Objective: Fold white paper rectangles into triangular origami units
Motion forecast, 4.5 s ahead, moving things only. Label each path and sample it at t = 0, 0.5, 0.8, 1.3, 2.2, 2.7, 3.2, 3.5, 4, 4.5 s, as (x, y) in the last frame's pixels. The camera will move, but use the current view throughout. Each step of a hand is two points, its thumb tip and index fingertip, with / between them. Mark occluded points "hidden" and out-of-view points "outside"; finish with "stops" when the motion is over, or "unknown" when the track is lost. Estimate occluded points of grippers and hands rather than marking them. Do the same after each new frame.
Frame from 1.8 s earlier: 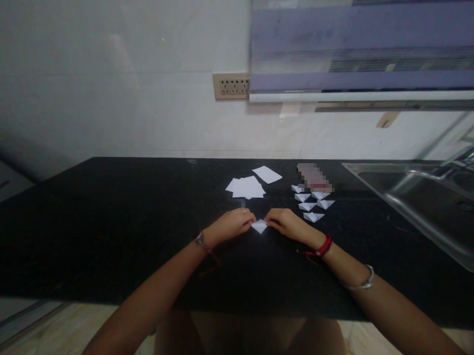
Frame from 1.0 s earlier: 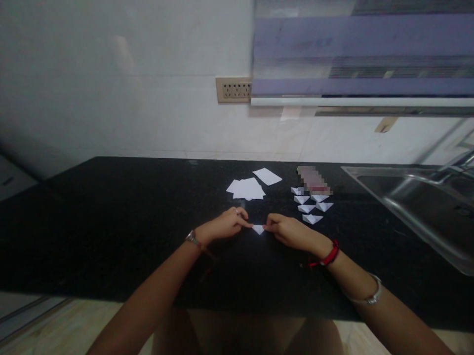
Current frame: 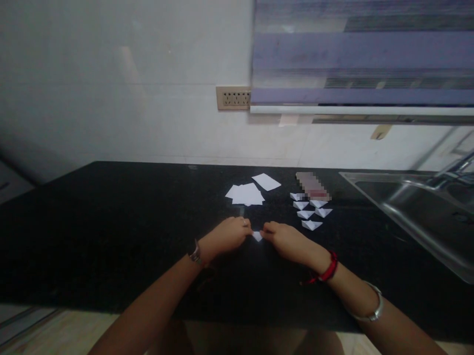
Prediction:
small folded white paper boat: (257, 236) (259, 236) (259, 236) (259, 236) (260, 237) (258, 236) (260, 227) stops
left hand: (245, 234)/(251, 237) (247, 239)/(256, 238) (247, 237)/(256, 237) (247, 237)/(258, 237) (242, 242)/(258, 237) (255, 234)/(256, 234) (256, 229)/(259, 227) (253, 225)/(255, 222) (259, 227)/(256, 221) (256, 228)/(259, 222)
right hand: (271, 238)/(262, 238) (276, 240)/(266, 239) (276, 238)/(265, 239) (275, 238)/(264, 241) (276, 238)/(271, 244) (270, 237)/(264, 235) (268, 229)/(264, 232) (267, 229)/(260, 222) (262, 230)/(257, 223) (263, 227)/(257, 220)

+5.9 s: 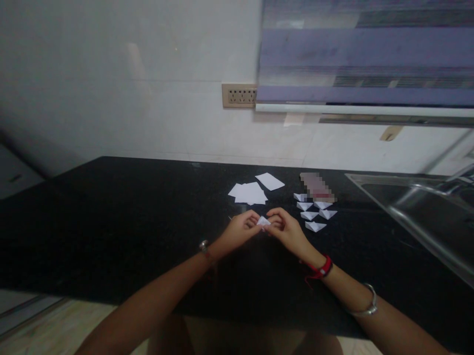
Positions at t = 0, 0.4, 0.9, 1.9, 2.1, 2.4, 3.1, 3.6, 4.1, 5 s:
left hand: (264, 226)/(262, 223) (262, 225)/(261, 226) (255, 215)/(253, 216) (262, 224)/(260, 224) (259, 222)/(257, 223) (260, 221)/(257, 223) (262, 228)/(260, 231) (264, 230)/(261, 231) (267, 236)/(263, 234) (263, 227)/(261, 229)
right hand: (264, 227)/(267, 218) (262, 228)/(261, 223) (269, 223)/(275, 215) (264, 227)/(268, 233) (262, 230)/(265, 233) (264, 228)/(268, 234) (265, 227)/(263, 227) stops

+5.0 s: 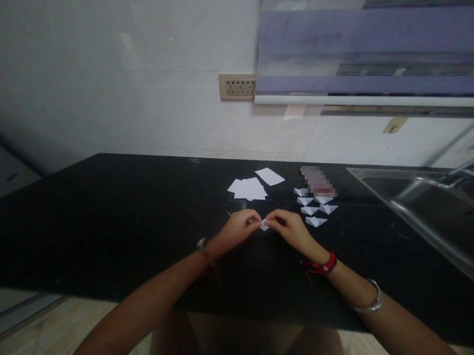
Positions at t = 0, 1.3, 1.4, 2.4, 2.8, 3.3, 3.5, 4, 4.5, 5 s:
small folded white paper boat: (264, 225) (258, 211) (259, 212) (264, 231) (263, 228) (259, 227) (259, 227) (259, 229) stops
left hand: (263, 223)/(261, 225) (252, 205)/(253, 208) (251, 204)/(252, 209) (266, 222)/(261, 222) (263, 218)/(259, 220) (254, 219)/(255, 215) (258, 225)/(252, 214) (258, 235)/(259, 209) (256, 230)/(259, 210) (257, 230)/(262, 213)
right hand: (267, 222)/(266, 223) (274, 216)/(270, 218) (274, 217)/(270, 220) (268, 230)/(266, 230) (268, 226)/(264, 227) (265, 227)/(260, 231) (268, 226)/(261, 227) (266, 234)/(258, 226) (264, 235)/(259, 227) (265, 236)/(261, 235)

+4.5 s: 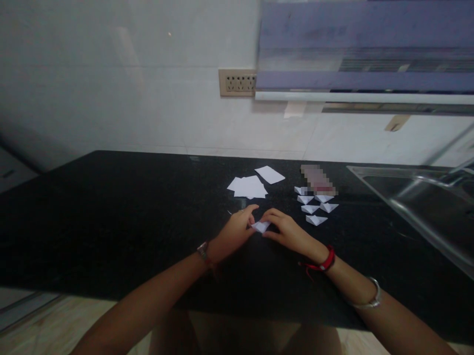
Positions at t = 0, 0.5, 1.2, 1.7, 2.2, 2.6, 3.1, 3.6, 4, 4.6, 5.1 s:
small folded white paper boat: (261, 227) (262, 230) (263, 230) (262, 226) (263, 225) (264, 227) (327, 218) (349, 223) (336, 219) stops
left hand: (256, 228)/(260, 209) (257, 228)/(262, 212) (256, 229)/(260, 212) (255, 227)/(260, 212) (254, 225)/(255, 220) (256, 222)/(255, 222) (285, 228)/(284, 223) (331, 242)/(331, 241) (319, 235)/(319, 239) (259, 211)/(260, 214) (234, 202)/(237, 197)
right hand: (264, 233)/(259, 225) (265, 234)/(261, 234) (264, 235)/(260, 234) (266, 234)/(260, 219) (270, 228)/(267, 222) (272, 226)/(270, 225) (333, 216)/(331, 216) (355, 223)/(351, 221) (343, 219)/(339, 216) (345, 194)/(339, 192) (260, 203)/(259, 199)

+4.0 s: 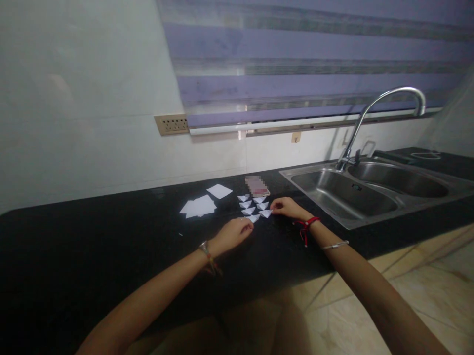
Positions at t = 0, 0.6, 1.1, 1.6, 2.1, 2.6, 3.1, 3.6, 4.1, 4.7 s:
white paper rectangle: hidden hidden (197, 207) (195, 209) (194, 207) (187, 208) (204, 230) (204, 238) (201, 240) (201, 241)
left hand: (251, 229)/(253, 232) (205, 225)/(208, 227) (186, 224)/(189, 218) (188, 225)/(190, 221) (185, 221)/(185, 208) (182, 213)/(183, 208) (191, 230)/(195, 227) (193, 235)/(195, 228) (188, 233)/(195, 233) (192, 250)/(200, 237)
right hand: (273, 212)/(271, 211) (262, 193)/(261, 193) (210, 218)/(209, 215) (208, 215)/(207, 217) (208, 208)/(208, 210) (199, 213)/(203, 213) (216, 219)/(215, 222) (213, 227)/(208, 230) unknown

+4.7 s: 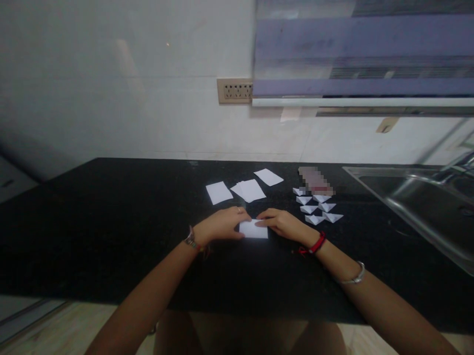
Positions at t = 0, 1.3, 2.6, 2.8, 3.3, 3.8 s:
left hand: (244, 236)/(252, 224) (244, 246)/(250, 228) (248, 234)/(247, 230) (247, 228)/(248, 220) (245, 219)/(246, 222) (243, 216)/(246, 216)
right hand: (267, 224)/(254, 226) (265, 225)/(251, 225) (269, 218)/(263, 214) (263, 222)/(261, 218) (264, 218)/(263, 218) (266, 214)/(264, 214)

